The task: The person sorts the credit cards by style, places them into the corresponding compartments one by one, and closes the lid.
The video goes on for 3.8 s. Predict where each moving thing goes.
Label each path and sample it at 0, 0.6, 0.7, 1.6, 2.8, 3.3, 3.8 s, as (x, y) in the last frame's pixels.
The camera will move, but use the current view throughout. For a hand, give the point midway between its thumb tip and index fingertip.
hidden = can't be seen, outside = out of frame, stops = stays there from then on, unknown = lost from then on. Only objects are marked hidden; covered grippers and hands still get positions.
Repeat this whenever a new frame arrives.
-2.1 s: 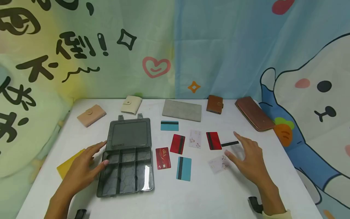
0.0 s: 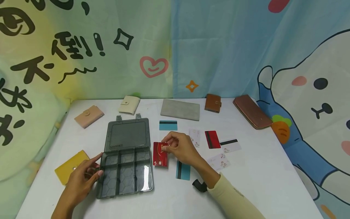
red VIP card: (160, 154) (143, 170) (143, 172) (144, 178) stops
blue card with black stripe: (168, 125) (168, 125) (168, 125) (168, 125) (166, 127) (159, 128) (140, 156)
right hand: (167, 144) (150, 159) (148, 161) (164, 130) (169, 121) (163, 119) (147, 145)

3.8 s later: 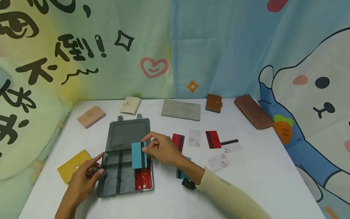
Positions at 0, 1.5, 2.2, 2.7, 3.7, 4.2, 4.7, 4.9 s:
blue card with black stripe: (139, 155) (127, 180) stops
white floral card with black stripe: (231, 145) (231, 145) (230, 146) (229, 146) (212, 141) (174, 153) (139, 166) (129, 171)
right hand: (148, 144) (164, 144) (214, 139) (230, 144) (217, 131) (181, 142) (148, 154) (138, 159)

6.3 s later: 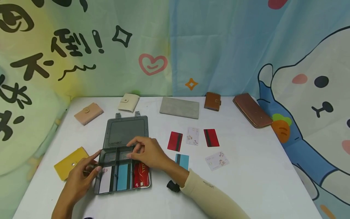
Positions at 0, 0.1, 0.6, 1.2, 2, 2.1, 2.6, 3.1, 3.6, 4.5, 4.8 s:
red card with black stripe: (211, 137) (211, 137) (211, 137) (211, 138) (209, 139) (208, 140) (181, 150) (147, 164) (140, 171) (141, 177) (141, 177)
right hand: (134, 149) (142, 144) (182, 128) (211, 129) (214, 131) (211, 130) (187, 140) (156, 152) (147, 158) (159, 150) (174, 140)

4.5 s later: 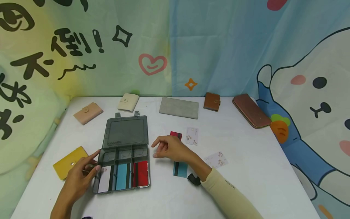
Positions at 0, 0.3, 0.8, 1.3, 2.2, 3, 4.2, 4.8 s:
red card with black stripe: (176, 135) (172, 143) (173, 145) (169, 148) (143, 167) (145, 177) stops
white floral card: (192, 136) (192, 136) (192, 136) (192, 136) (192, 136) (192, 136) (192, 136) (185, 145)
right hand: (158, 150) (173, 139) (181, 141) (176, 138) (149, 153) (155, 154) (199, 134) (191, 138)

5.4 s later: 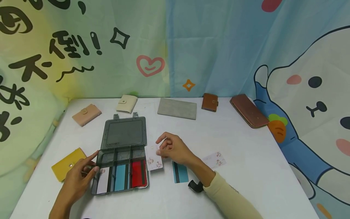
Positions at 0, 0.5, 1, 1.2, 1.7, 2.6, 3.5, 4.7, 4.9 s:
white floral card: (154, 158) (127, 169) (108, 176) (105, 178) stops
blue card with black stripe: (180, 172) (180, 172) (180, 172) (180, 172) (180, 172) (180, 169) (177, 180) (131, 168) (127, 174)
right hand: (162, 147) (136, 157) (117, 164) (115, 166) (123, 166) (177, 163) (180, 169) (138, 157) (134, 162)

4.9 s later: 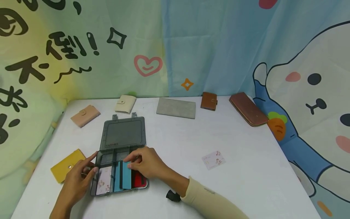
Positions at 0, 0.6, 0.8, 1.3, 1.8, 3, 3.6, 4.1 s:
white floral card: (214, 159) (214, 159) (214, 159) (214, 159) (208, 158) (202, 166) (162, 169) (132, 173)
right hand: (132, 162) (130, 166) (139, 163) (179, 156) (206, 157) (202, 157) (168, 156) (141, 161)

